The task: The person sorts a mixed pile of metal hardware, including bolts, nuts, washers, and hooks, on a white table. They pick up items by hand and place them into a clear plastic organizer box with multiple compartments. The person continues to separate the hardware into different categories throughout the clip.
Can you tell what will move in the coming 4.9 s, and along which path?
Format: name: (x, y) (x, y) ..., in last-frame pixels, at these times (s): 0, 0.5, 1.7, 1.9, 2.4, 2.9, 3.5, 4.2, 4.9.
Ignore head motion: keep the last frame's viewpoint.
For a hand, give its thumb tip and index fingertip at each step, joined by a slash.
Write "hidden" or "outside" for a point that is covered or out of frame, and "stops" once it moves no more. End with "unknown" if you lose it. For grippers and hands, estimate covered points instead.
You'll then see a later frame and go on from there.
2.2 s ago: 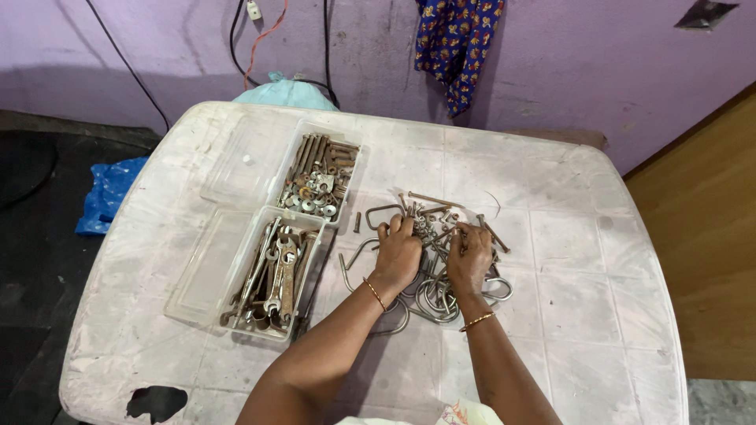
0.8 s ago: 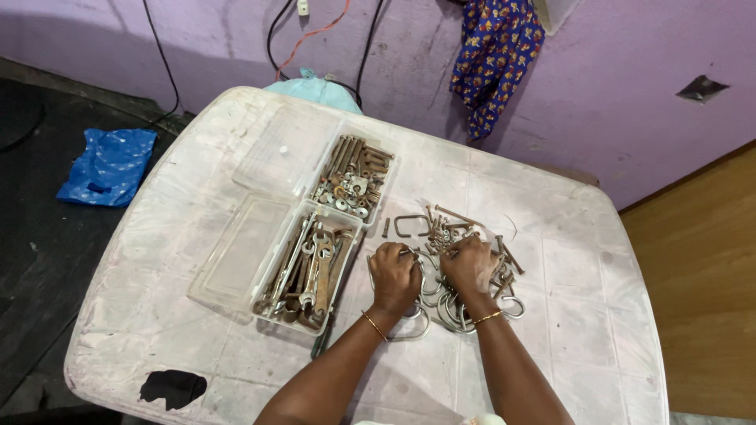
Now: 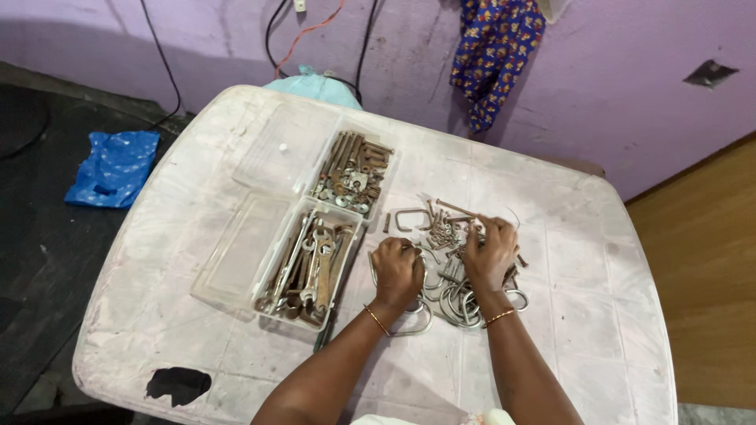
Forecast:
left hand: (420, 262)/(419, 254) (430, 244)/(430, 242) (423, 191)/(416, 189) (398, 189)/(387, 175) (415, 249)/(413, 245) (413, 244)/(414, 243) (381, 178)/(375, 178) (373, 193)/(368, 193) (417, 261)/(417, 262)
right hand: (471, 228)/(479, 218) (476, 245)/(480, 233) stops

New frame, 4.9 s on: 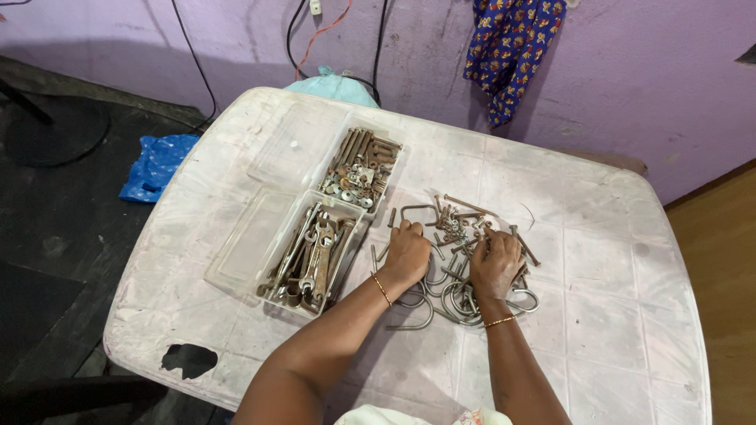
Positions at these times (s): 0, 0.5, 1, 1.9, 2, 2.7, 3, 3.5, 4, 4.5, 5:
small metal screw: hidden hidden hidden hidden (441, 237) (376, 198) hidden hidden hidden hidden hidden
small silver screw: hidden hidden hidden hidden hidden hidden hidden hidden hidden (470, 242) (415, 157)
left hand: (421, 253)/(421, 254) (365, 177)/(365, 179) (395, 200)/(400, 196) (403, 240)/(403, 237) (403, 239)/(403, 237) (403, 242)/(402, 237) (401, 242)/(401, 237) (402, 242)/(403, 239) stops
right hand: (481, 239)/(486, 231) (481, 241)/(485, 232) (482, 238)/(486, 231) (439, 244)/(443, 241) (439, 245)/(444, 242) (375, 202)/(383, 199) (394, 194)/(401, 193) (478, 230)/(483, 226) (475, 243)/(479, 240) (470, 246)/(472, 241) (419, 167)/(426, 150)

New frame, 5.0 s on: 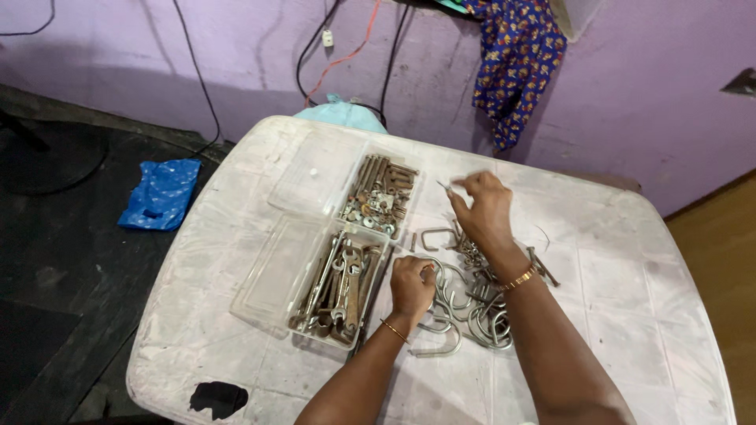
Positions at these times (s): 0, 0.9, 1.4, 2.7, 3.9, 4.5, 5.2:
left hand: (429, 269)/(431, 265) (479, 257)/(481, 246) (488, 259)/(493, 252) (407, 175)/(415, 157) (429, 299)/(436, 277) (443, 300)/(438, 264) (457, 230)/(458, 229)
right hand: (448, 194)/(454, 178) (542, 273)/(559, 260) (538, 277)/(554, 264) (541, 276)/(557, 265) (500, 218)/(503, 211) (500, 192)/(560, 175) (525, 266)/(557, 253)

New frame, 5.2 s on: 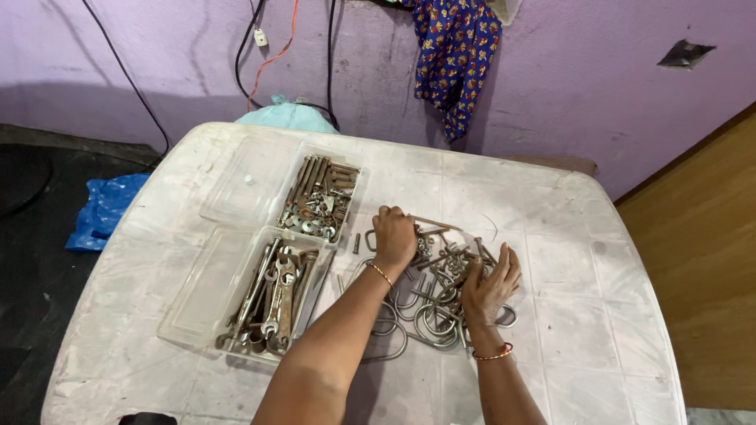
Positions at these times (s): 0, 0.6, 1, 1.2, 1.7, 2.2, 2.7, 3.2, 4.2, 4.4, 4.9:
small metal wing nut: hidden hidden hidden hidden hidden (441, 243) (433, 246) (384, 180) hidden hidden hidden
left hand: (408, 229)/(410, 227) (422, 221)/(417, 221) (344, 148)/(339, 145) (333, 150)/(320, 146) (378, 282)/(371, 275) (374, 294)/(366, 289) (374, 294)/(366, 292) (373, 295)/(366, 296) (392, 268)/(391, 263) (402, 257)/(406, 247) (406, 240)/(412, 236)
right hand: (477, 261)/(507, 245) (474, 260)/(499, 244) (470, 260)/(493, 244) (472, 261)/(496, 244) (470, 254)/(474, 246) (440, 246)/(441, 242) (430, 255)/(429, 249) (381, 180)/(386, 175) (456, 254)/(457, 247) stops

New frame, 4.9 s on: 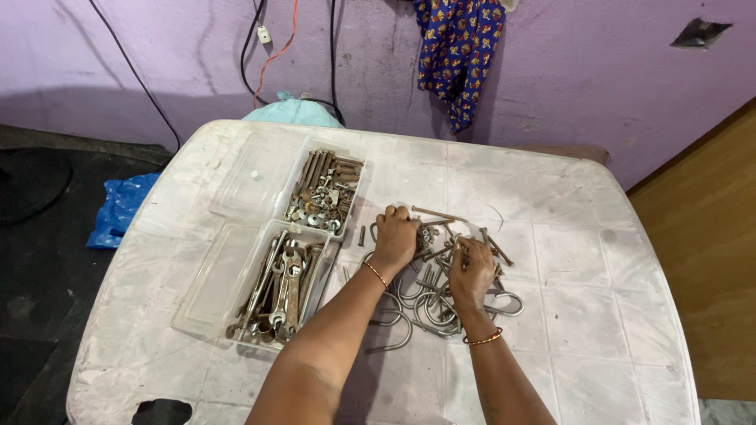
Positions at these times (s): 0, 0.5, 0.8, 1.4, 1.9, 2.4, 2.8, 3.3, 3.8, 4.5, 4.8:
bunch of small nuts and screws: (422, 233) (421, 230) (425, 232) (426, 231) (352, 166) hidden hidden hidden hidden hidden hidden
left hand: (411, 231)/(418, 227) (411, 225)/(414, 227) (415, 225)/(414, 228) (415, 224)/(416, 226) (345, 169)/(347, 173) (364, 201)/(364, 202) (405, 250)/(404, 247) (405, 248)/(402, 245) (402, 246)/(402, 241) stops
right hand: (460, 247)/(461, 240) (458, 248)/(461, 240) (456, 247)/(459, 240) (455, 249)/(457, 242) (457, 250)/(458, 242) (456, 250)/(458, 242) (456, 249)/(456, 242) (456, 238)/(456, 235) (417, 235)/(421, 229) (359, 163)/(366, 143) (418, 197)/(421, 187)

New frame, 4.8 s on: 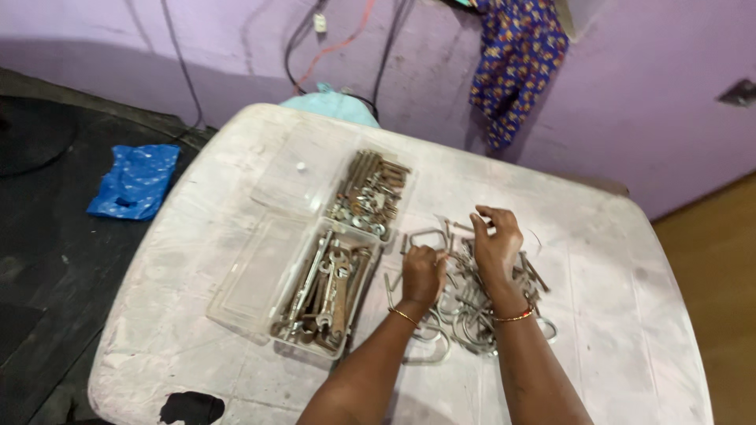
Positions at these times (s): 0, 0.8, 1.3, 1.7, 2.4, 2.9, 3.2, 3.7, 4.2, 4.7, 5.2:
small metal nut: hidden hidden hidden hidden (474, 260) (455, 253) (425, 193) hidden hidden hidden hidden
left hand: (444, 260)/(446, 255) (448, 270)/(450, 270) (458, 255)/(453, 252) (406, 197)/(399, 183) (441, 268)/(438, 266) (441, 268)/(439, 265) (440, 269)/(438, 267) (440, 269)/(439, 267) (456, 261)/(457, 258) (453, 235)/(447, 227) (445, 235)/(429, 208)
right hand: (474, 216)/(479, 206) (491, 264)/(492, 258) (490, 263)/(492, 256) (491, 263)/(492, 257) (475, 263)/(475, 257) (458, 255)/(460, 253) (442, 194)/(456, 170) (500, 242)/(502, 234) (505, 251)/(496, 246) (500, 251)/(492, 245) (494, 250)/(493, 245)

